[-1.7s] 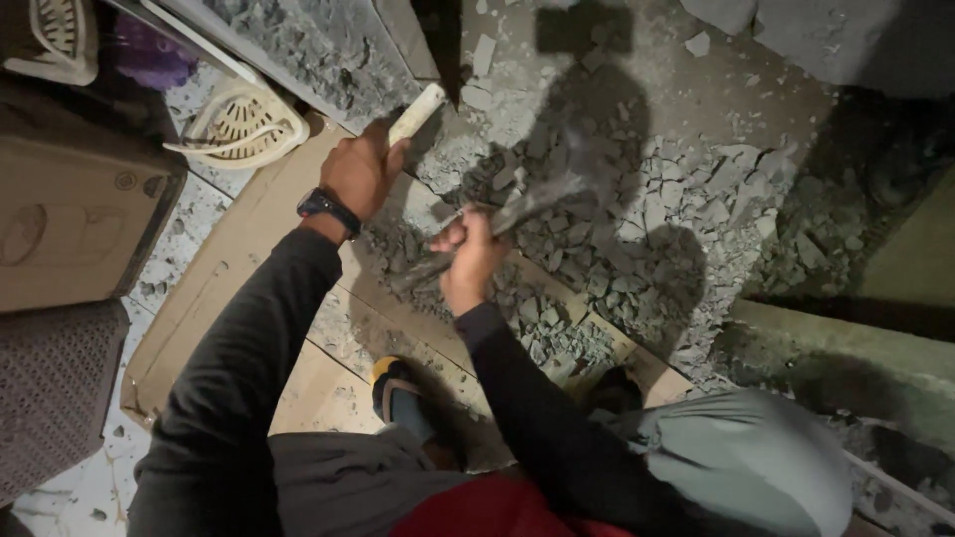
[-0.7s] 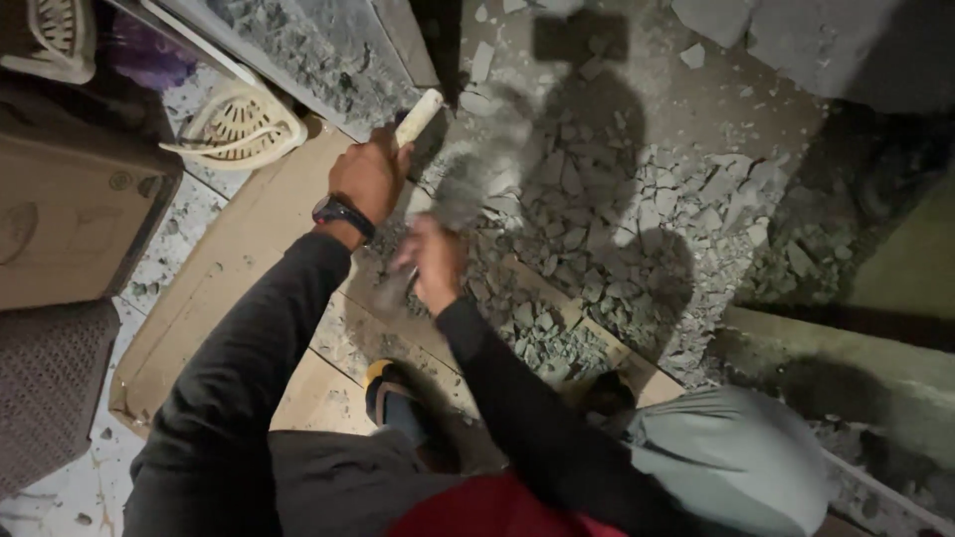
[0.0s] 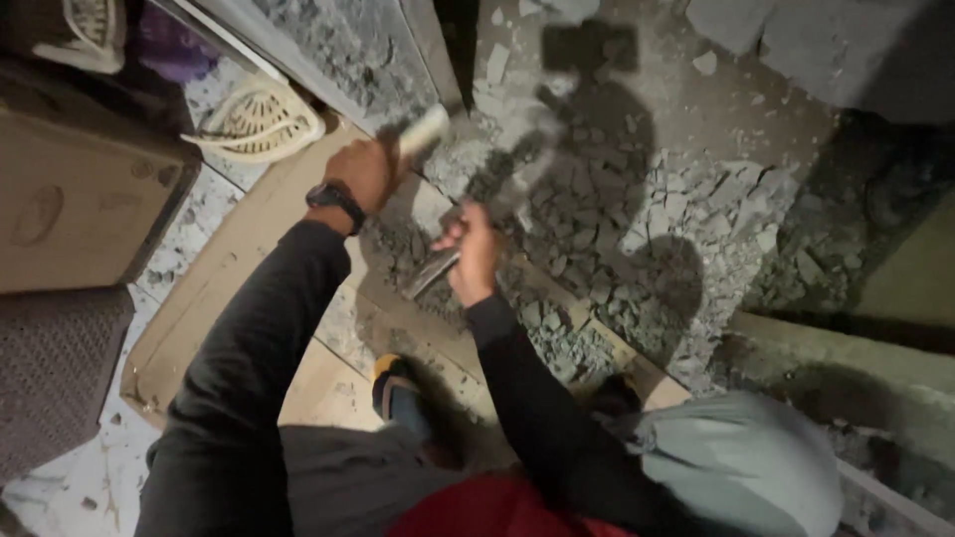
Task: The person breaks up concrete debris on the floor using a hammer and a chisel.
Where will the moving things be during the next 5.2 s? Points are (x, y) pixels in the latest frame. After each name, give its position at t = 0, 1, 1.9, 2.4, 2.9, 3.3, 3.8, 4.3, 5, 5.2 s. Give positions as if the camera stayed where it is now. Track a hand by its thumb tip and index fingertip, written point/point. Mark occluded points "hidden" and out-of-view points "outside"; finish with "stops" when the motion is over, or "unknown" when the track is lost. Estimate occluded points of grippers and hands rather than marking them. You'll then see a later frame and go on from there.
claw hammer with dark handle: (485, 201) (479, 231) (474, 208) (496, 216) (418, 202) (546, 255) (509, 167) (424, 194) (443, 189) (516, 174)
chisel with cream-white handle: (421, 133) (363, 90) (350, 94) (354, 85) (339, 86) (342, 83) (344, 97) (340, 96) (329, 95) (369, 162)
left hand: (407, 166)/(392, 157) (351, 140)/(330, 137) (333, 135)/(323, 149) (336, 136)/(321, 138) (327, 128)/(313, 137) (329, 130)/(315, 138) (331, 151)/(313, 154) (321, 136)/(308, 149) (312, 138)/(303, 154) (339, 190)/(328, 177)
right hand: (462, 207)/(463, 224) (468, 207)/(477, 223) (408, 201)/(413, 224) (420, 210)/(421, 234) (400, 216)/(409, 214) (449, 211)/(443, 228) (428, 201)/(442, 210) (396, 219)/(396, 241) (394, 219)/(396, 243) (440, 194)/(448, 206)

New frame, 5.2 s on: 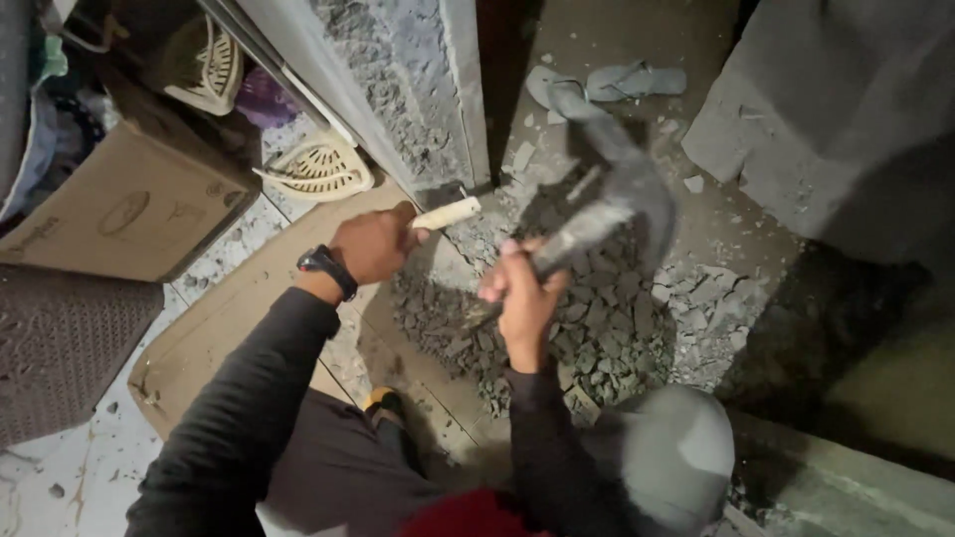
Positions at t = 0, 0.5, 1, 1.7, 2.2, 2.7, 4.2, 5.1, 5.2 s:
claw hammer with dark handle: (571, 240) (569, 239) (502, 237) (519, 261) (539, 265) (519, 267) (538, 248) (598, 236) (624, 283)
chisel with cream-white handle: (445, 215) (431, 180) (397, 253) (450, 184) (442, 171) (443, 230) (433, 134) (431, 127) (432, 125)
left hand: (416, 232)/(408, 221) (413, 206)/(395, 196) (375, 262)/(363, 256) (428, 207)/(423, 186) (425, 190)/(428, 191) (416, 253)/(413, 237) (423, 165)/(400, 171) stops
right hand: (510, 245)/(514, 255) (519, 250)/(523, 268) (467, 244)/(470, 279) (494, 270)/(499, 301) (495, 251)/(495, 279) (500, 277)/(502, 289) (475, 231)/(469, 261) (518, 218)/(518, 234) (520, 228)/(511, 257)

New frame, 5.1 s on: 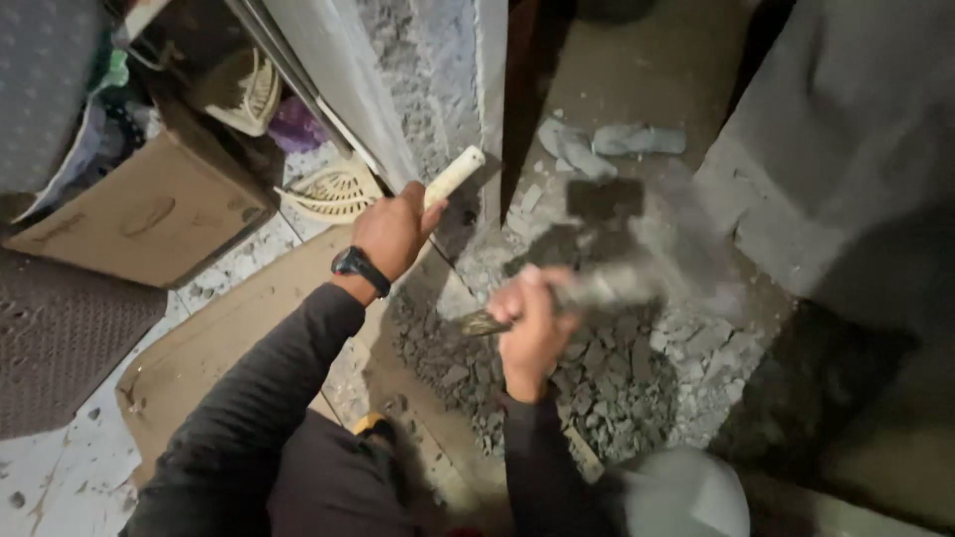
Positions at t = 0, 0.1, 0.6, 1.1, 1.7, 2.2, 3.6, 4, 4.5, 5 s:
claw hammer with dark handle: (604, 289) (627, 337) (649, 363) (645, 351) (486, 262) (550, 280) (518, 272) (498, 261) (503, 257) (544, 265)
chisel with cream-white handle: (452, 176) (453, 174) (453, 177) (452, 177) (450, 179) (458, 175) (456, 179) (455, 183) (454, 178) (466, 223)
left hand: (441, 202)/(414, 208) (442, 203)/(416, 209) (443, 203)/(418, 207) (442, 205)/(420, 208) (440, 215)/(419, 215) (444, 213)/(425, 209) (445, 205)/(418, 209) (444, 205)/(419, 210) (447, 204)/(421, 210) (440, 248)/(436, 232)
right hand: (530, 266)/(528, 281) (530, 276)/(520, 303) (568, 289)/(532, 314) (570, 281)/(537, 309) (466, 277)/(469, 294) (530, 266)/(533, 283) (479, 277)/(479, 287) (496, 274)/(491, 294) (483, 277)/(476, 297) (518, 269)/(520, 274)

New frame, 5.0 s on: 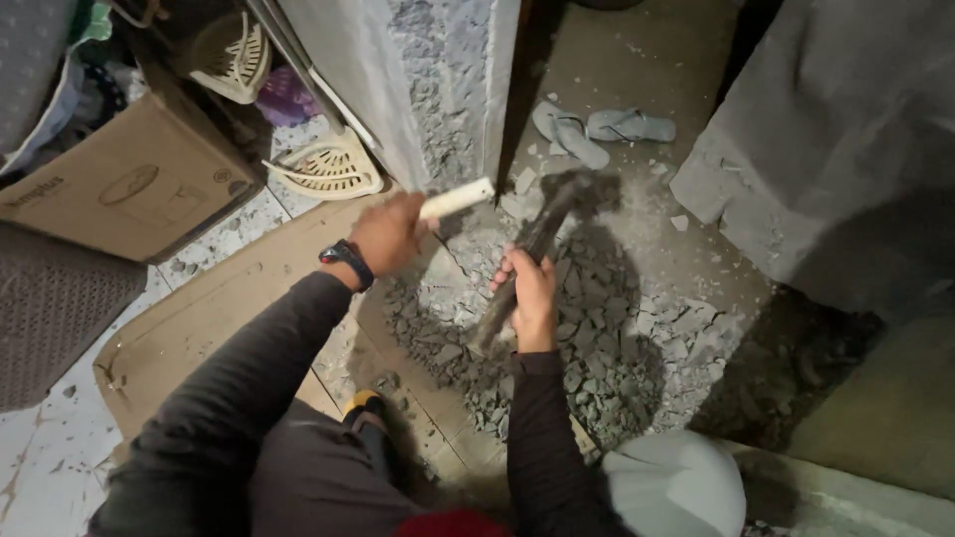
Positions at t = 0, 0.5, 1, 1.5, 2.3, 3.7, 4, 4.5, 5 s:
claw hammer with dark handle: (534, 243) (551, 249) (507, 223) (530, 251) (594, 348) (529, 311) (517, 304) (538, 298) (684, 374)
chisel with cream-white handle: (455, 200) (445, 152) (450, 157) (460, 168) (464, 176) (472, 233) (478, 202) (458, 166) (459, 156)
left hand: (429, 225)/(425, 210) (435, 181)/(410, 176) (422, 179)/(410, 181) (424, 174)/(421, 181) (424, 183)/(420, 189) (452, 230)/(451, 221) (449, 226)/(440, 206) (445, 196)/(424, 193) (445, 189)/(424, 188)
right hand: (509, 247)/(511, 252) (503, 260)/(514, 268) (485, 250)/(500, 279) (494, 260)/(525, 274) (514, 271)/(517, 287) (507, 330)/(519, 343) (501, 333)/(513, 336) (509, 322)/(519, 311) (533, 288)/(541, 308)

